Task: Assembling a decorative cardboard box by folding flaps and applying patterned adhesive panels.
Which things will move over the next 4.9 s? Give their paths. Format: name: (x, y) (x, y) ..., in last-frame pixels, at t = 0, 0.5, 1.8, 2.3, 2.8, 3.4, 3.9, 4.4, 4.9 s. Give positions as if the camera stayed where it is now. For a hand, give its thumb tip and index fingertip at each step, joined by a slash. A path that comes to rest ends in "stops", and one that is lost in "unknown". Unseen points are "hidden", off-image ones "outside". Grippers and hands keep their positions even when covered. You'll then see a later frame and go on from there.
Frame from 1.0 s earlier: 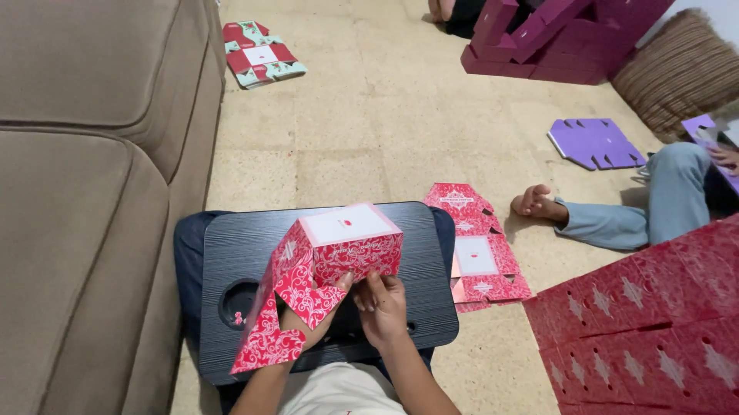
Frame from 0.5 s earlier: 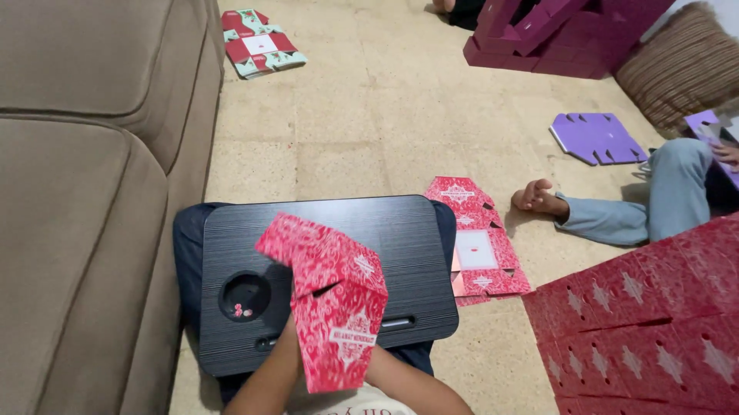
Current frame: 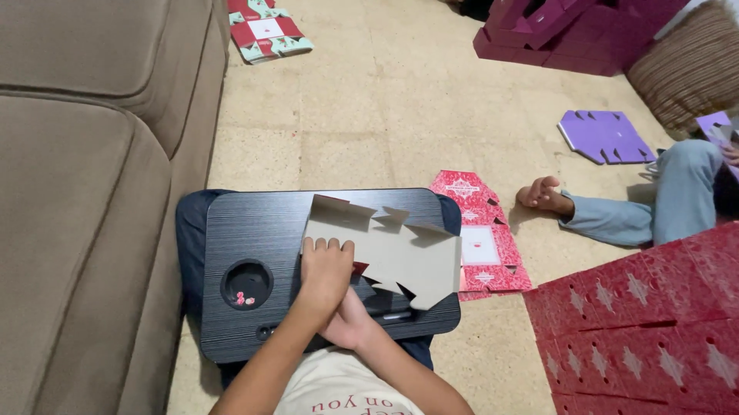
red floral-patterned cardboard box: (383, 247) (380, 250) (374, 252) (378, 231) (374, 205) (422, 222) (412, 228) (375, 225) (373, 227)
left hand: (348, 267)/(344, 251) (302, 275)/(323, 265) (326, 236)/(316, 223) (341, 254)/(332, 247) (358, 272)/(354, 277) (346, 226)/(366, 210) (366, 214)/(371, 219) (362, 242)/(362, 238) (358, 249)/(356, 235)
right hand: (348, 271)/(343, 281) (388, 298)/(387, 293) (419, 245)/(435, 224) (378, 255)/(397, 228) (382, 267)/(376, 248) (387, 253)/(392, 252) (395, 255)/(397, 255) (426, 260)/(402, 285) (416, 257)/(421, 271)

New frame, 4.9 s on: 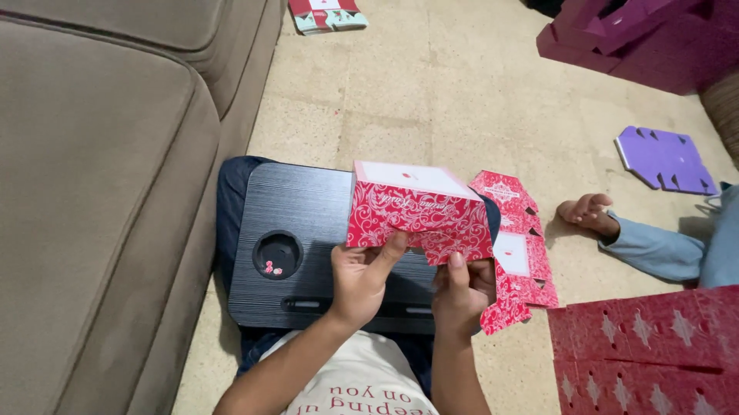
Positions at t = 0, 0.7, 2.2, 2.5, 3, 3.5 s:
red floral-patterned cardboard box: (420, 214) (409, 221) (387, 223) stops
left hand: (406, 234)/(405, 220) (398, 229)/(402, 222) (349, 213)/(355, 191) (354, 216)/(355, 196) stops
right hand: (457, 252)/(459, 267) (411, 236)/(419, 242) (407, 245)/(414, 241) (433, 240)/(442, 230) (431, 236)/(428, 236) (431, 233)/(424, 238)

